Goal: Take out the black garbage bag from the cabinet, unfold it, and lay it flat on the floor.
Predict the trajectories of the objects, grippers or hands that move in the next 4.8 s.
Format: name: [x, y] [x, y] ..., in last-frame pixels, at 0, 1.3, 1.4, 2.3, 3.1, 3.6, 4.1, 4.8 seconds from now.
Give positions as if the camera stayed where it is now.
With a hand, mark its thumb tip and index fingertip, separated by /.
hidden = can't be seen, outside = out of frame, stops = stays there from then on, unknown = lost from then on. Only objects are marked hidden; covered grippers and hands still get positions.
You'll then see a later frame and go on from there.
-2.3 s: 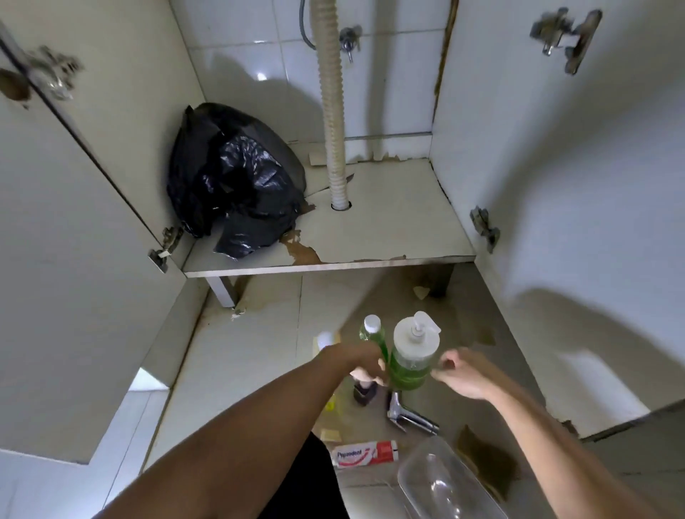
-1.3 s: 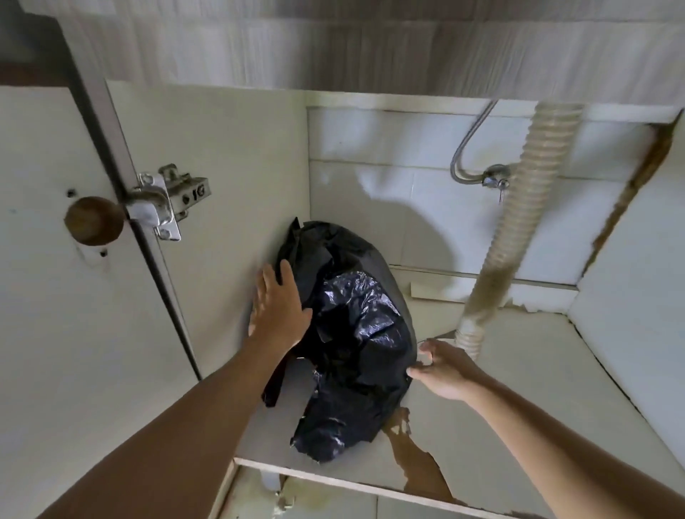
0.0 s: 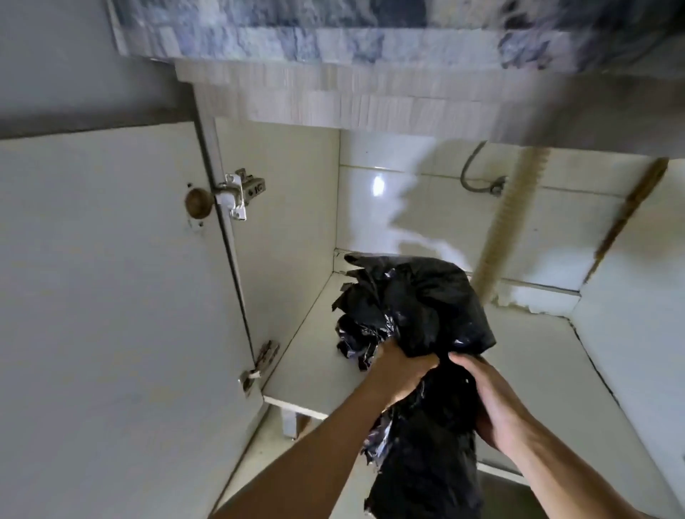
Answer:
large black garbage bag: [417, 375] [361, 423] [355, 434] outside outside stops
left hand: [444, 359]/[432, 349] [312, 382]/[302, 384] [314, 380]/[304, 384] outside outside outside outside outside
right hand: [441, 355]/[432, 354] [347, 339]/[386, 321] [364, 347]/[382, 335] outside outside outside outside outside

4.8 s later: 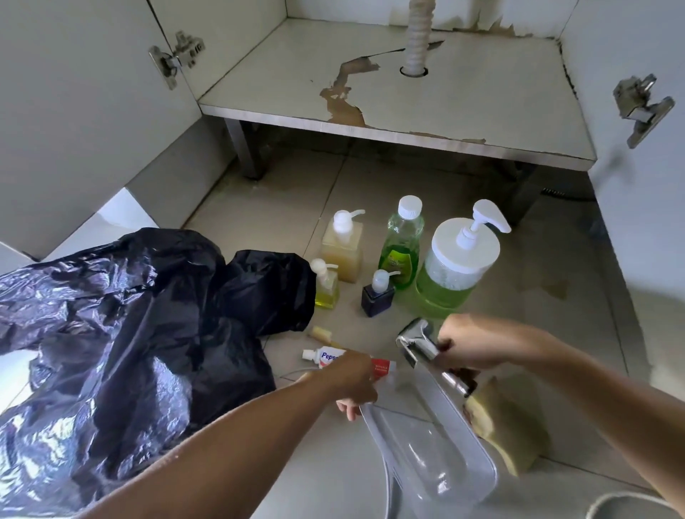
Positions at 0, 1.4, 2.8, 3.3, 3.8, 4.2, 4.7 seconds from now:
clear plastic container: [430, 444] [428, 446] [415, 440] [407, 427] [432, 247] hidden hidden
chrome sprayer head: [428, 351] [411, 439] [397, 453] [388, 435] [458, 213] hidden hidden
Pepsodent toothpaste tube: [351, 362] [413, 401] [417, 444] [404, 421] [493, 119] hidden hidden
yellow toothbrush: [324, 337] [324, 337] [421, 425] [408, 403] [441, 52] hidden hidden
left hand: [366, 392]/[366, 399] [357, 399]/[353, 407] [353, 400]/[352, 410] [332, 384]/[343, 385] [258, 234]/[271, 239] unknown
right hand: [432, 364]/[461, 361] [453, 412]/[458, 406] [460, 422]/[455, 418] [462, 409]/[466, 415] [628, 121]/[587, 127] unknown

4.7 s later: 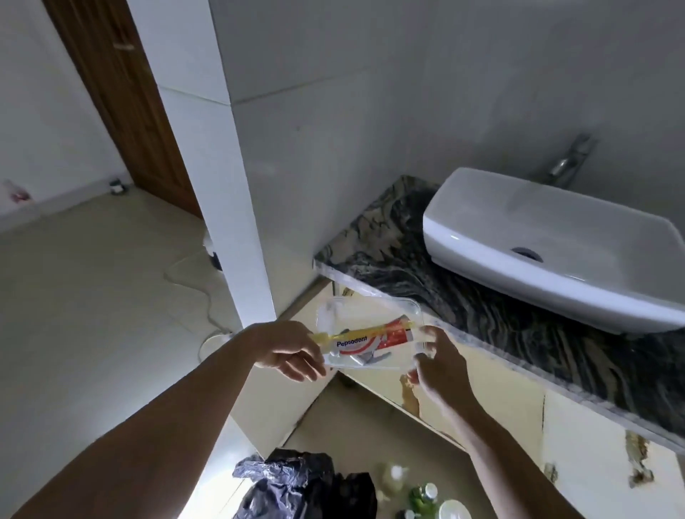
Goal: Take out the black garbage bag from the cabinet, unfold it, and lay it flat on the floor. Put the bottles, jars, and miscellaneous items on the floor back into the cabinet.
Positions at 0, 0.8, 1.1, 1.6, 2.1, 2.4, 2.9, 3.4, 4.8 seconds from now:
clear plastic container: [369, 334] [355, 249] [355, 242] [357, 241] [356, 242] [353, 251] [353, 251] hidden hidden
Pepsodent toothpaste tube: [372, 341] [360, 256] [359, 247] [358, 245] [359, 239] [359, 241] [359, 241] hidden hidden
yellow toothbrush: [364, 332] [351, 254] [350, 243] [350, 244] [353, 243] [352, 246] [352, 246] hidden hidden
large pump bottle of green soap: [454, 510] [454, 510] [454, 510] [454, 510] [454, 510] [454, 510] [454, 510] [454, 510] [514, 436]
left hand: [321, 363]/[326, 364] [337, 261]/[347, 276] [335, 254]/[345, 265] [328, 255]/[329, 258] [333, 259]/[328, 267] [399, 414]/[383, 420] outside/[415, 513] outside [494, 441]/[505, 414]
right hand: [423, 359]/[416, 337] [370, 264]/[368, 261] [369, 249]/[368, 252] [378, 280]/[383, 265] [406, 318]/[412, 305] [476, 460]/[478, 443] outside outside [507, 436]/[533, 426]

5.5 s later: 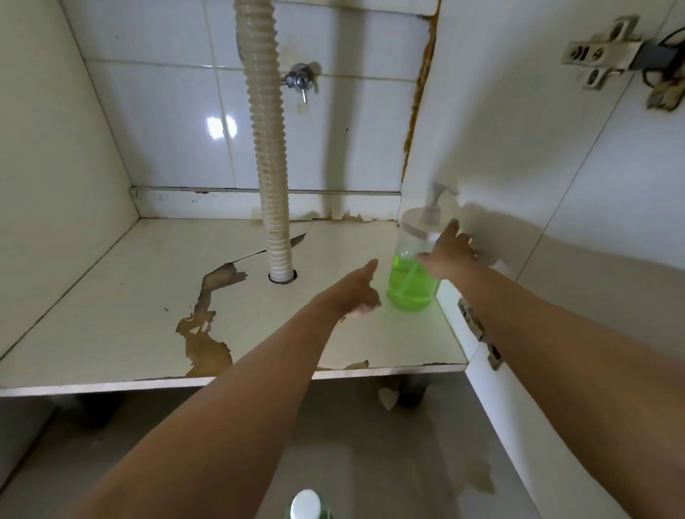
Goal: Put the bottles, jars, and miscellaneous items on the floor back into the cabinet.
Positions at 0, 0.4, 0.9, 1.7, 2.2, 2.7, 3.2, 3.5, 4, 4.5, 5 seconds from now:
green dish soap bottle: [308, 506] [308, 506] outside [323, 438] [357, 275] [358, 257] stops
cream square pump bottle: outside outside outside [212, 506] [287, 303] [297, 280] [291, 278] stops
small yellow pump bottle: outside outside outside outside outside outside outside outside outside outside [169, 345]
small blue pump bottle: outside outside outside outside outside outside outside outside outside outside [253, 340]
left hand: [373, 298]/[373, 255] [298, 340]/[306, 322] outside/[227, 499] outside/[227, 449] [297, 301]/[292, 251] [302, 277]/[294, 233] [251, 341]/[238, 292] outside/[247, 488] outside outside [173, 352]/[172, 309]
right hand: [416, 255]/[457, 220] [352, 399]/[337, 388] outside/[302, 508] [325, 431]/[312, 390] [349, 252]/[355, 233] [352, 237]/[355, 208] [321, 377]/[314, 345] outside/[322, 515] outside outside [245, 352]/[253, 319]

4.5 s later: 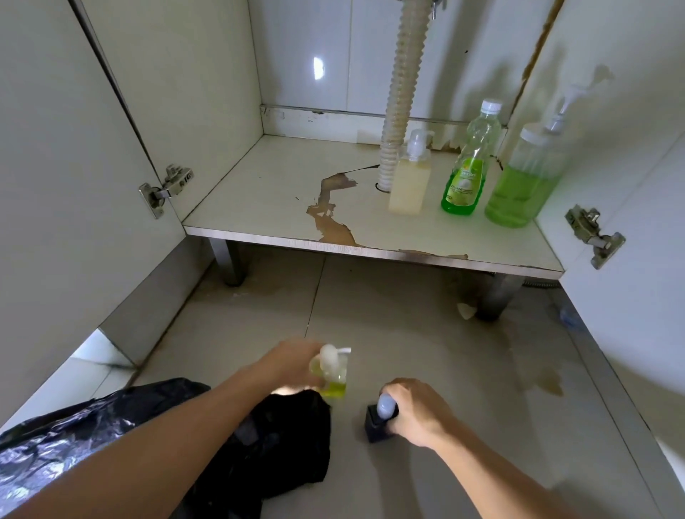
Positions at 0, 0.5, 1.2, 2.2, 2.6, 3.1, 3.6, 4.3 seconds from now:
small yellow pump bottle: [332, 373] [321, 204] [343, 185] stops
small blue pump bottle: [381, 418] [381, 212] [378, 185] stops
yellow-brown sponge: hidden hidden hidden [541, 494] outside outside [529, 292] [496, 236]
left hand: [327, 385]/[331, 361] [325, 208]/[322, 179] [343, 189]/[343, 160] [403, 262]/[409, 230] [424, 299]/[421, 250] [416, 302]/[418, 251] [416, 303]/[420, 249] [407, 303]/[421, 249]
right hand: [393, 424]/[388, 413] [379, 216]/[386, 193] [381, 184]/[383, 161] [456, 281]/[455, 273] outside/[540, 511] outside/[538, 516] [529, 314]/[537, 283] [494, 232]/[495, 205]

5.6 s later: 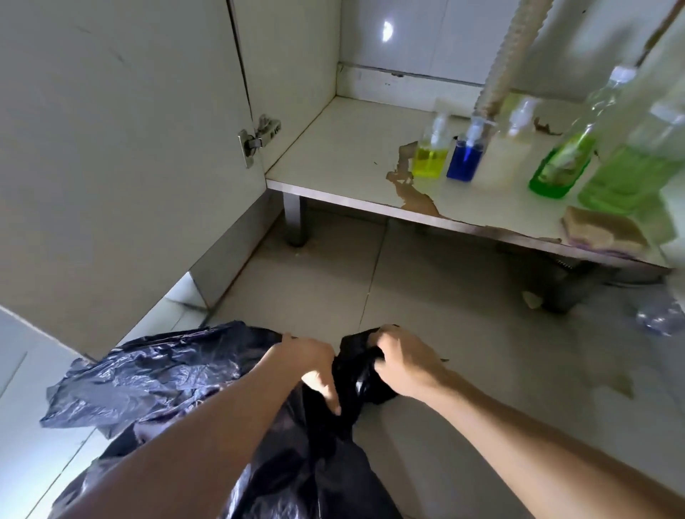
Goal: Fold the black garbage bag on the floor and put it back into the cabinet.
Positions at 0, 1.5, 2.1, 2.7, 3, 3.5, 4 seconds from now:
small black garbage bag: [362, 369] [550, 410] [498, 414] [625, 452] [667, 492] [571, 478] outside
left hand: [338, 405]/[318, 379] [545, 420]/[523, 402] [540, 363]/[549, 384] [639, 345]/[674, 366] [606, 362]/[636, 380] outside [684, 391]/[674, 377]
right hand: [381, 352]/[372, 345] [647, 370]/[646, 377] [640, 457]/[622, 383] outside outside outside outside

